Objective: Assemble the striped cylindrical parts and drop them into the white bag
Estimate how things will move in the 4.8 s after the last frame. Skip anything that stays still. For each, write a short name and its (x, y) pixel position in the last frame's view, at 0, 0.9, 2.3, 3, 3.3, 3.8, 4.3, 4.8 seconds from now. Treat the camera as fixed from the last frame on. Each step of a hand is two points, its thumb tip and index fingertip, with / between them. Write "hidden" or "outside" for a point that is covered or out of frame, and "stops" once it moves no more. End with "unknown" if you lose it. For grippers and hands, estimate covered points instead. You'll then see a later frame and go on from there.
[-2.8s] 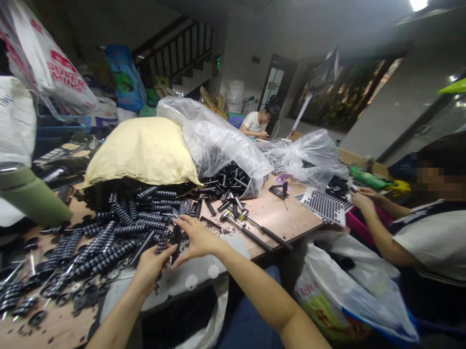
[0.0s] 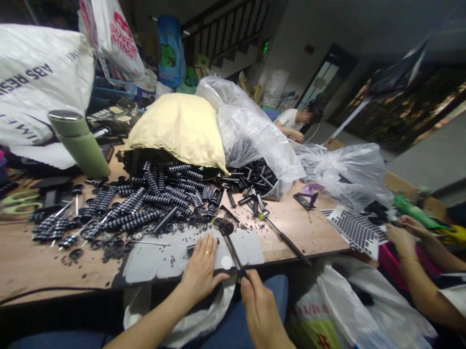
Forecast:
black-handled mallet: (233, 253) (266, 238) stops
white collection bag: (186, 318) (180, 308) (211, 309) stops
black plastic bracket: hidden hidden (188, 247) (192, 241) (201, 245) (225, 244) (244, 242) (214, 255)
left hand: (226, 272)/(218, 240) (176, 330)/(190, 313) (187, 260)/(178, 260) (187, 249)/(190, 256) (182, 248)/(185, 243) unknown
right hand: (245, 280)/(236, 281) (200, 344)/(205, 327) (183, 273)/(196, 226) (191, 263)/(202, 229) (196, 260)/(208, 229) (215, 261)/(235, 226) (232, 258)/(251, 224) (202, 291)/(220, 224)

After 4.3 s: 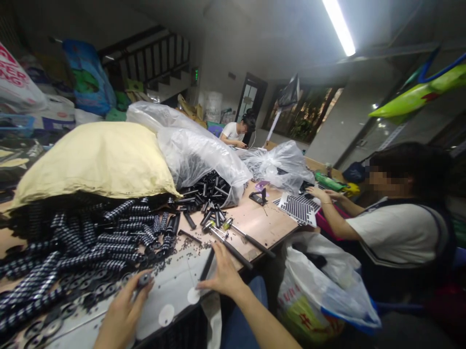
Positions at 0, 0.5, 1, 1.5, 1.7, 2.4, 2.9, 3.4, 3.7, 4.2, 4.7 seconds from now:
black-handled mallet: (232, 249) (232, 249) (232, 249) (232, 249) (232, 249) (227, 240) (210, 281) (196, 291) (177, 315) (230, 275) (214, 256)
black plastic bracket: (208, 265) (164, 301) (166, 299) (173, 291) (173, 293) (182, 276) (180, 278) (162, 295) (168, 287) (176, 273) hidden
striped cylinder: hidden (155, 296) (160, 304) (167, 296) (168, 296) (180, 275) (178, 277) (160, 295) (166, 286) (175, 272) hidden
right hand: (197, 290)/(212, 242) outside/(167, 260) outside/(168, 261) (160, 338)/(179, 260) (160, 338)/(178, 261) (229, 248)/(231, 249) (222, 296)/(223, 315) (206, 301)/(206, 323) (193, 320)/(193, 331) (233, 267)/(228, 285) (232, 251)/(233, 247)

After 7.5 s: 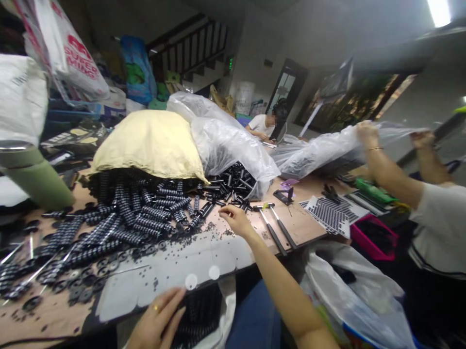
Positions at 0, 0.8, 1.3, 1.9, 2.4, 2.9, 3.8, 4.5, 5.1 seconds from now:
black plastic bracket: hidden hidden hidden hidden (180, 313) (207, 269) (196, 262) (184, 277) (207, 259)
striped cylinder: hidden hidden hidden hidden hidden (123, 251) (162, 273) (178, 279) (205, 258)
left hand: (179, 314)/(188, 290) (154, 277)/(158, 267) (173, 321)/(178, 324) (163, 342)/(168, 344) (182, 321)/(183, 325) (138, 262)/(148, 249) (170, 244)/(178, 240) (187, 247)/(193, 252) (196, 271)/(208, 258)
right hand: (220, 214)/(217, 214) (215, 286)/(212, 285) (215, 308)/(213, 307) (200, 324)/(198, 322) (189, 331)/(182, 323) (196, 287)/(212, 250) (188, 292)/(204, 236) (179, 313)/(187, 246) (248, 239)/(255, 229)

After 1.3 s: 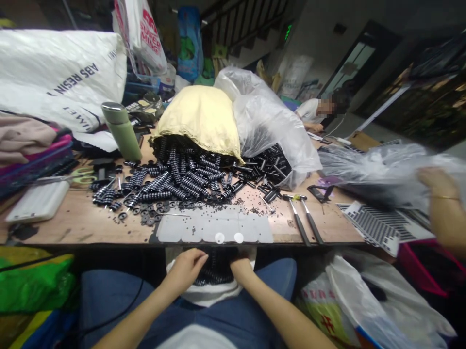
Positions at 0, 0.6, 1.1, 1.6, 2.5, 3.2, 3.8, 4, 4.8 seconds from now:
black-handled mallet: (298, 220) (298, 220) (298, 220) (298, 220) (298, 220) (298, 220) (298, 220) (298, 216) (263, 234)
black plastic bracket: hidden hidden (214, 251) (237, 229) (231, 220) (221, 227) (235, 223) stops
striped cylinder: hidden hidden hidden (178, 196) (206, 218) (216, 227) (234, 222) stops
left hand: (206, 256)/(209, 260) (197, 267)/(200, 271) (215, 257)/(214, 261) (186, 208)/(193, 201) (213, 200)/(217, 200) (224, 207)/(227, 213) (225, 230)/(236, 224) (224, 227)/(234, 223) (222, 227)/(232, 221)
right hand: (233, 264)/(231, 264) (221, 270)/(219, 269) (220, 264)/(212, 260) (226, 239)/(241, 217) (221, 240)/(238, 203) (214, 251)/(225, 206) (274, 219)/(283, 212) (301, 218)/(304, 219) (265, 248)/(261, 258)

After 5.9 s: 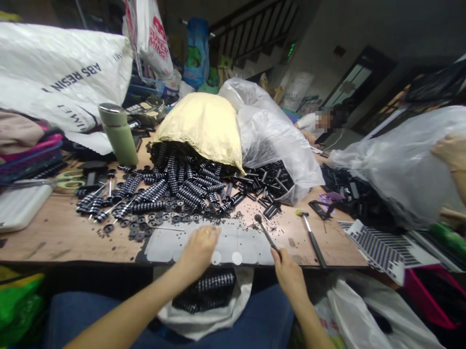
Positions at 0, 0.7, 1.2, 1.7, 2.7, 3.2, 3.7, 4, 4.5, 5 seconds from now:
black-handled mallet: (269, 239) hidden hidden hidden (276, 248) (276, 248) (268, 244) (252, 254) (218, 257) (260, 234)
striped cylinder: hidden (192, 222) (204, 230) (215, 224) (218, 244) (219, 247) (225, 237) (225, 238) (225, 235) hidden
black plastic bracket: hidden hidden (239, 194) (236, 217) (225, 248) (223, 246) (226, 238) (226, 239) (227, 236) hidden
left hand: (210, 236)/(220, 228) (201, 206)/(200, 205) (216, 220)/(212, 219) (229, 232)/(224, 232) (226, 224)/(229, 225) (228, 231)/(232, 230) (216, 243)/(228, 237) (216, 244)/(228, 236) (222, 254)/(228, 239) (198, 188)/(202, 189)
right hand: (272, 251)/(274, 258) (246, 197)/(243, 196) (243, 197)/(239, 198) (229, 222)/(224, 225) (214, 279)/(232, 219) (212, 266)/(230, 224) (269, 248)/(268, 253) (255, 260)/(251, 272) (226, 264)/(224, 273) (265, 230)/(265, 230)

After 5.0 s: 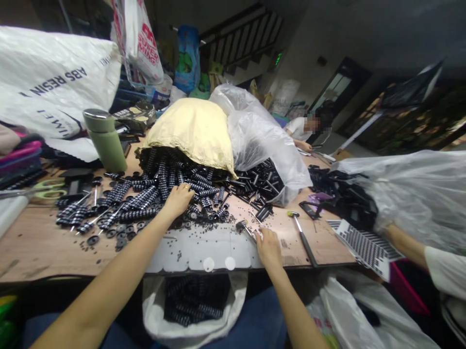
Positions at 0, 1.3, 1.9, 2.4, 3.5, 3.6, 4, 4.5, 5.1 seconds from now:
black-handled mallet: (253, 238) (265, 254) (265, 254) (265, 254) (240, 251) (253, 243) (264, 241) stops
striped cylinder: (186, 190) (208, 243) (219, 252) (229, 255) (226, 250) (225, 274) hidden hidden hidden
black plastic bracket: hidden (226, 243) (225, 252) (230, 257) (228, 251) (226, 277) hidden hidden hidden
striped cylinder: hidden hidden hidden hidden hidden hidden (196, 205) (194, 199) (212, 227)
black plastic bracket: hidden hidden hidden hidden hidden hidden (250, 203) (230, 219) (221, 231)
left hand: (190, 194)/(194, 195) (218, 221)/(222, 220) (228, 230)/(230, 234) (229, 250)/(234, 238) (219, 258)/(229, 249) (208, 245)/(219, 239) (198, 208)/(197, 207) (199, 206)/(198, 204) (223, 230)/(215, 235)
right hand: (258, 233)/(258, 233) (214, 267)/(229, 218) (212, 285)/(230, 227) (215, 269)/(234, 233) (244, 258)/(243, 267) (255, 250)/(256, 259) (256, 211)/(253, 210) (237, 217)/(235, 215) (212, 252)/(223, 208)

